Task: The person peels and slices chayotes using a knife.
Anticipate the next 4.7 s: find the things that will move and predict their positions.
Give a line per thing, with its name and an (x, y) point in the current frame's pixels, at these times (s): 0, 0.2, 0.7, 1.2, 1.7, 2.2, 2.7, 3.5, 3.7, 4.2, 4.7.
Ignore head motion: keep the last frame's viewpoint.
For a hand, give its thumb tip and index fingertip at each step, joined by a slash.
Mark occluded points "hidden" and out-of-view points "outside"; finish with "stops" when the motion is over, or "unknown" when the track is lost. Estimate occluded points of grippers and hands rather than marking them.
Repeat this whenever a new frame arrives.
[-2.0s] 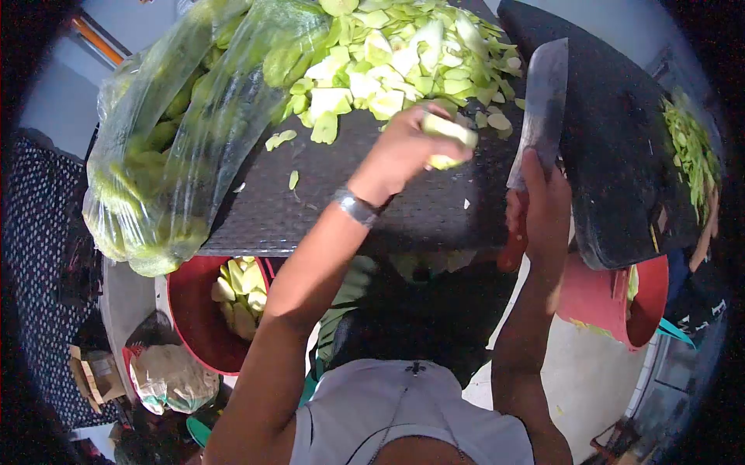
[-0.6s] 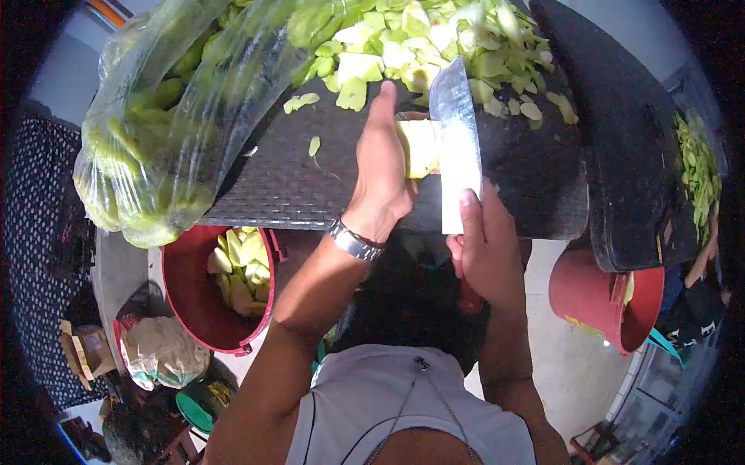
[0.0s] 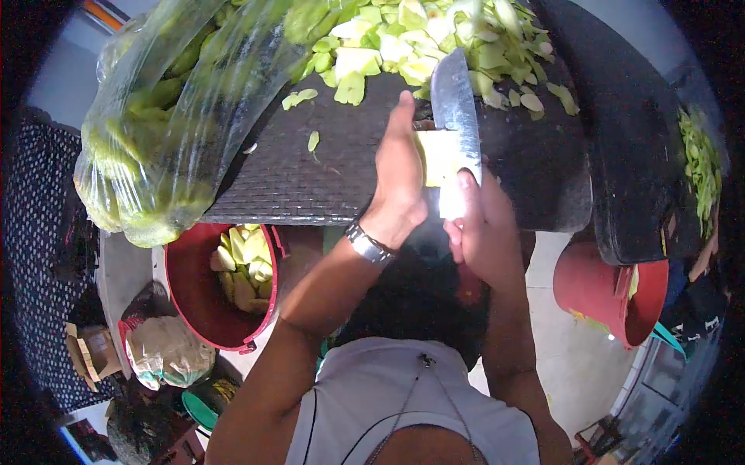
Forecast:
large knife with red-brown handle: (461, 165) (455, 171) (434, 170) (498, 150) (403, 174) (395, 179) (394, 191) (393, 195) (397, 196) (414, 168) (427, 147)
peeled pale chayote piece: (434, 157) (429, 153) (422, 160) (374, 111) (418, 143) (423, 155) (420, 156) (427, 163) (431, 165) (428, 153) (422, 178)
left hand: (400, 96)/(456, 122) (391, 99)/(457, 123) (381, 103)/(445, 130) (328, 80)/(389, 67) (391, 110)/(441, 105) (385, 121)/(435, 126) (378, 128)/(434, 126) (397, 137)/(446, 138) (399, 139)/(449, 141) (377, 112)/(443, 117) (443, 185)/(445, 140)
right hand: (456, 182)/(449, 183) (449, 187)/(449, 178) (436, 171)/(422, 172) (509, 196)/(466, 177) (419, 225)/(442, 196) (408, 226)/(441, 178) (401, 233)/(439, 171) (402, 237)/(444, 164) (404, 239)/(447, 166) (429, 212)/(441, 193) (451, 201)/(434, 222)

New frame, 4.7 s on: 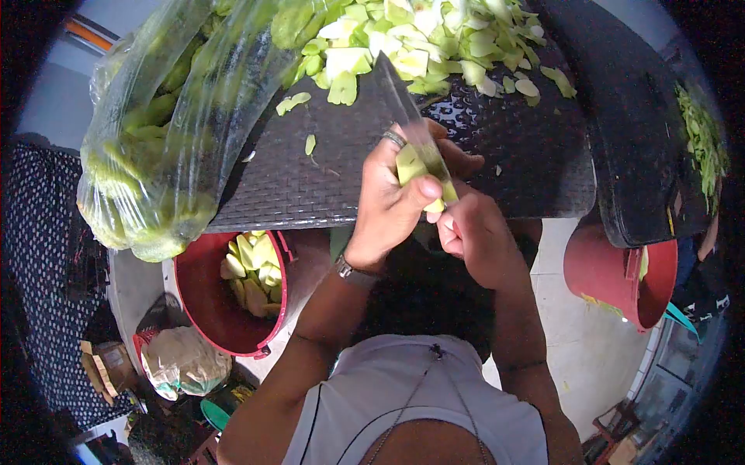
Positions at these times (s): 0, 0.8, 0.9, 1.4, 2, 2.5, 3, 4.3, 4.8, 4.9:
large knife with red-brown handle: (421, 142) (430, 167) (443, 163) (455, 71) (510, 106) (495, 110) (493, 103) (487, 45) (451, 73) (439, 83)
peeled pale chayote piece: (417, 174) (419, 175) (424, 180) (355, 94) (244, 259) hidden hidden hidden hidden hidden
left hand: (438, 181)/(439, 133) (462, 223)/(446, 129) (470, 224)/(449, 130) (320, 71)/(364, 57) (260, 273)/(252, 232) (201, 48)/(191, 56) (231, 46)/(225, 51) (407, 97)/(391, 81) (400, 98)/(383, 57) (417, 121)/(388, 61)
right hand: (449, 196)/(435, 217) (453, 218)/(425, 198) (455, 207)/(424, 212) (478, 60)/(428, 108) (530, 117)/(478, 138) (510, 128)/(471, 137) (472, 140)/(470, 141) (491, 57)/(499, 84) (496, 87)/(492, 118) (462, 121)/(481, 127)

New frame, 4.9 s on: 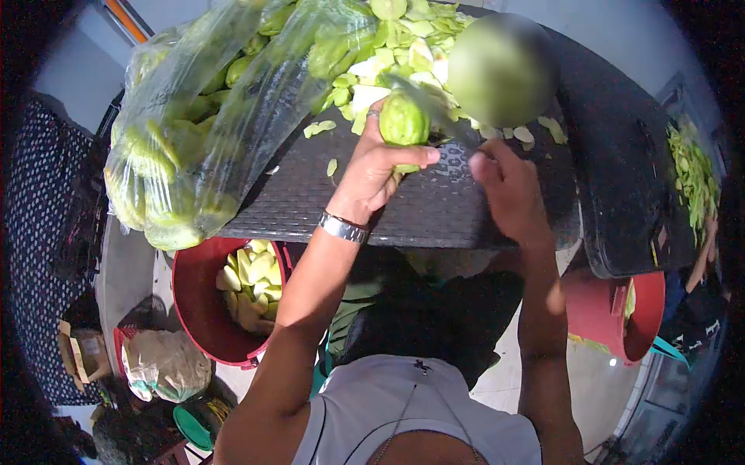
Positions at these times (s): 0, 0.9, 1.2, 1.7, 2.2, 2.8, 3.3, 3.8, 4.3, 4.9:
large knife with red-brown handle: (452, 126) (410, 143) (451, 96) (399, 160) (443, 102) (464, 101) (397, 170) (398, 165) (398, 167) (422, 128)
whole green chayote: (404, 128) (413, 141) (402, 143) (411, 149) (391, 149) (365, 143) (407, 149) (411, 150) (409, 145) (409, 162)
left hand: (431, 155)/(411, 103) (429, 183)/(416, 131) (420, 183)/(402, 119) (432, 179)/(401, 138) (412, 149)/(396, 139) (349, 152)/(382, 114) (424, 185)/(393, 140) (428, 190)/(407, 142) (425, 185)/(415, 154) (431, 201)/(407, 146)
right hand: (467, 157)/(482, 165) (435, 169)/(459, 151) (471, 129)/(479, 116) (438, 182)/(459, 167) (471, 126)/(480, 144) (480, 133)/(486, 145) (413, 195)/(450, 174) (418, 192)/(453, 176) (425, 186)/(452, 174) (444, 153)/(464, 154)

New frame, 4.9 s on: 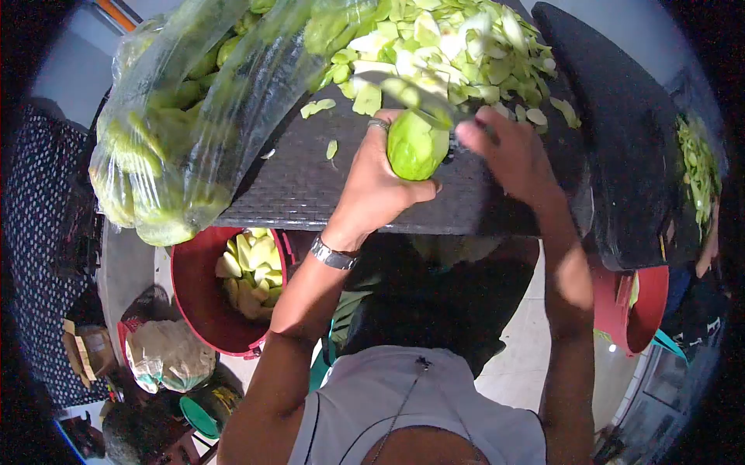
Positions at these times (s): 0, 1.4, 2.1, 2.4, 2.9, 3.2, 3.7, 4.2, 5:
large knife with red-brown handle: (431, 107) (466, 82) (448, 95) (410, 136) (402, 143) (454, 70) (437, 85) (458, 141) (393, 153)
whole green chayote: (417, 144) (407, 149) (415, 149) (420, 136) (420, 124) (408, 138) (411, 141) (370, 145) (379, 141)
left hand: (442, 188)/(415, 127) (373, 104)/(425, 120) (386, 108)/(420, 112) (388, 105)/(415, 105) (388, 96)/(412, 98) (384, 92)/(420, 109) (390, 96)/(412, 102) (360, 115)/(368, 107) (343, 117)/(374, 115)
right hand: (456, 136)/(476, 136) (476, 117)/(494, 117) (460, 133)/(486, 130) (430, 167)/(464, 158) (427, 173)/(467, 154) (474, 109)/(490, 111) (440, 109)/(469, 123) (456, 187)/(496, 163) (414, 190)/(454, 168)

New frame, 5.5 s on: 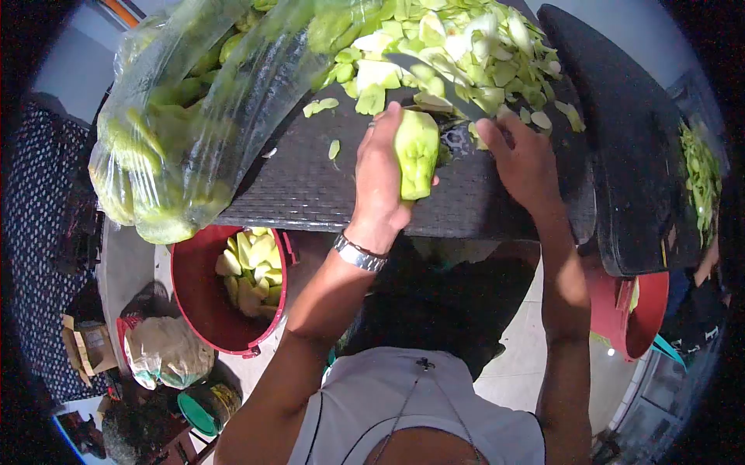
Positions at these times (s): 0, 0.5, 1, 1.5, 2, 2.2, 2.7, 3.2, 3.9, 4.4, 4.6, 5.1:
large knife with red-brown handle: (459, 100) (420, 132) (421, 137) (494, 108) (414, 158) (414, 166) (412, 181) (413, 173) (422, 155) (432, 147) (480, 103) (418, 170)
whole green chayote: (417, 151) (418, 154) (433, 161) (422, 146) (438, 133) (438, 136) (443, 139) (447, 138) (443, 147) (444, 166) (437, 159) (446, 144)
left hand: (391, 107)/(412, 116) (367, 112)/(417, 111) (395, 112)/(442, 119) (391, 96)/(428, 107) (404, 101)/(449, 112) (406, 103)/(457, 119) (403, 109)/(460, 122) (420, 110)/(459, 118) (404, 112)/(439, 120) (410, 114)/(447, 127) (403, 104)/(454, 122) (410, 113)/(447, 119)
right hand: (469, 131)/(495, 129) (441, 163)/(473, 149) (444, 179)/(477, 166) (511, 119)/(499, 166) (440, 198)/(479, 181) (442, 204)/(476, 178) (433, 219)/(480, 177) (441, 204)/(478, 179) (459, 179)/(493, 165) (468, 174)/(493, 162) (495, 132)/(501, 154) (448, 200)/(486, 177)

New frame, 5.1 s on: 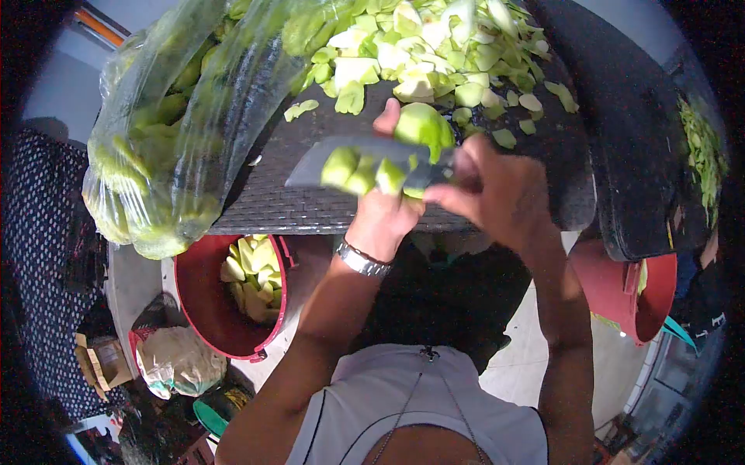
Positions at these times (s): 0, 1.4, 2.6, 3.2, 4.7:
large knife with red-brown handle: (396, 166) (425, 125) (385, 185) (446, 86) (392, 179)
whole green chayote: (423, 137) (425, 157) (414, 138) (410, 156) (415, 141)
right hand: (429, 196)/(469, 167) (448, 157)/(481, 146) (420, 208)/(455, 170) (457, 139)/(495, 137) (424, 209)/(461, 185)

